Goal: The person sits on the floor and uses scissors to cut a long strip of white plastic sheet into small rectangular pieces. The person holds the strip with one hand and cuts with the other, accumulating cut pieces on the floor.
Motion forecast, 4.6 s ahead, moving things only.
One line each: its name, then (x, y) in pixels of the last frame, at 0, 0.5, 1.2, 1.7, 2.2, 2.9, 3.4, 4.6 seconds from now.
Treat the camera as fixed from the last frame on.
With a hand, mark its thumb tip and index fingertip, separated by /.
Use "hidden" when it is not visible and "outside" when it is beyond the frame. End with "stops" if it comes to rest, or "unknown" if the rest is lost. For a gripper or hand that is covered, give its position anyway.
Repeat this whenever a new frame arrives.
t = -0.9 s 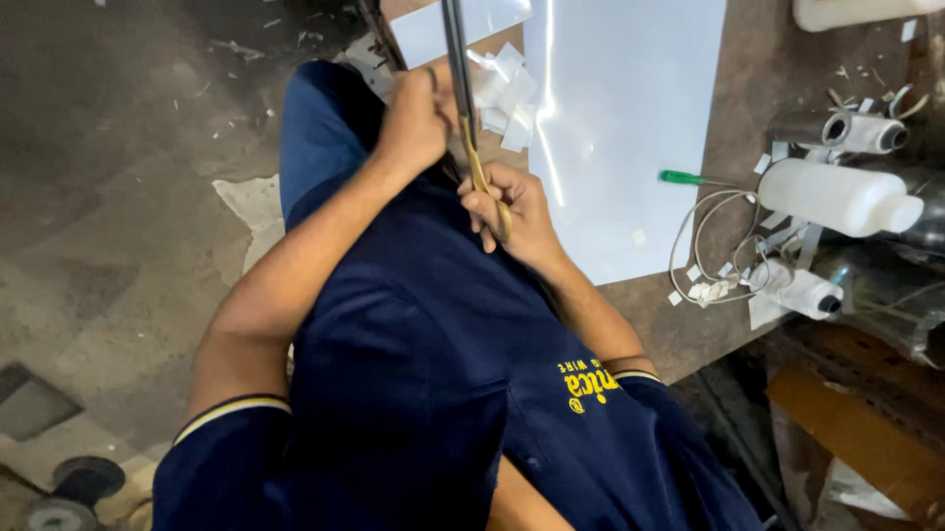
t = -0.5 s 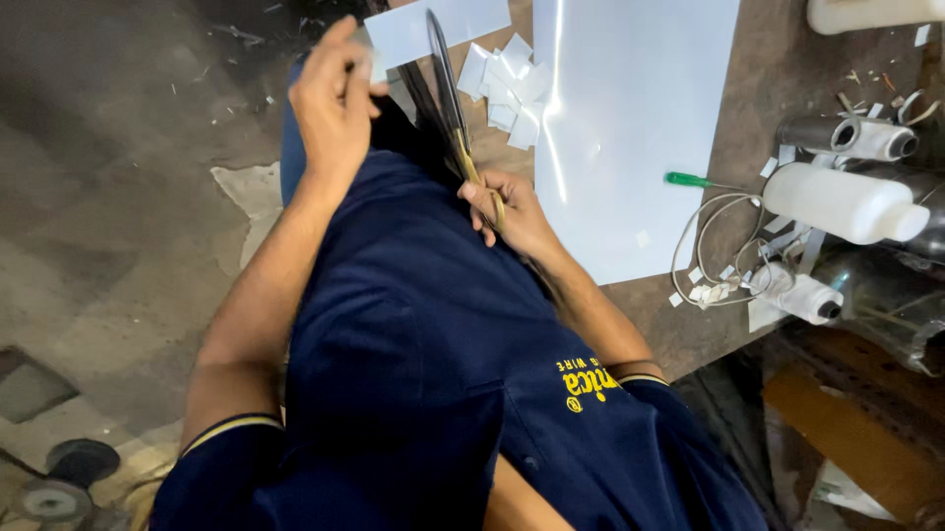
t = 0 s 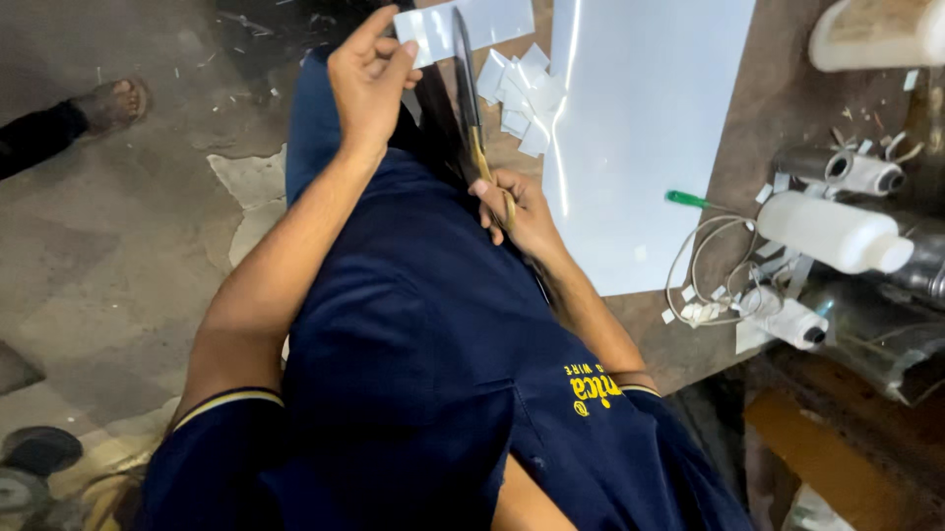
scissors with brass handles: (475, 136) (484, 169) (457, 125) (462, 128) (481, 121) (471, 141) (511, 144) (484, 172)
white plastic strip: (465, 25) (463, 15) (470, 22) (475, 21) (479, 11) (479, 11) hidden (448, 35)
left hand: (413, 45)/(393, 4) (411, 35)/outside (418, 43)/outside (422, 48)/(407, 4) (424, 58)/(437, 37) (412, 59)/(405, 37) (426, 82)/(432, 89) (410, 58)/(399, 25)
right hand: (479, 180)/(472, 198) (521, 209)/(495, 227) (468, 174)/(465, 192) (464, 180)/(476, 198) (483, 178)/(475, 187) (474, 183)/(470, 197) (493, 173)/(507, 163) (534, 205)/(504, 231)

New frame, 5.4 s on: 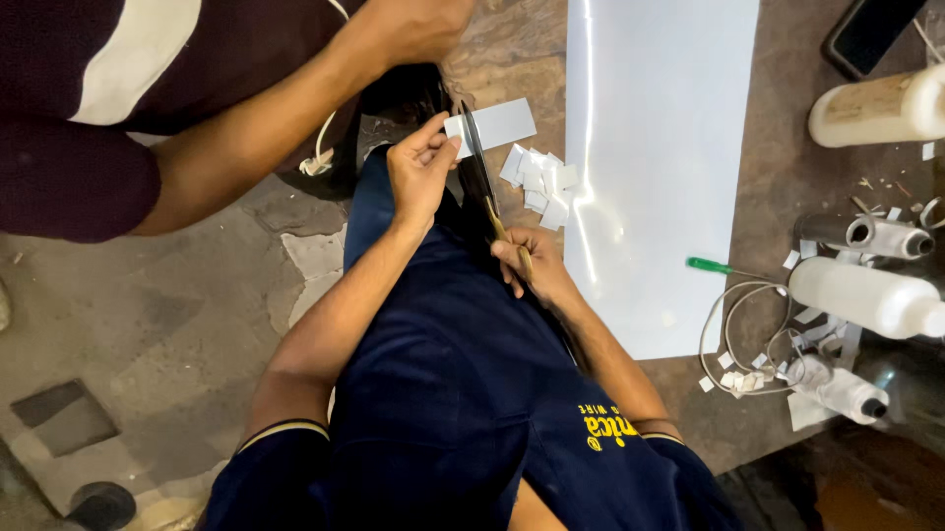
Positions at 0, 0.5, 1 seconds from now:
scissors with brass handles: (489, 204) (499, 205) (672, 202)
left hand: (457, 141)/(448, 113) (466, 145)/(460, 116) (484, 169)/(494, 149)
right hand: (494, 241)/(497, 257) (504, 250)/(511, 262) (643, 237)/(646, 240)

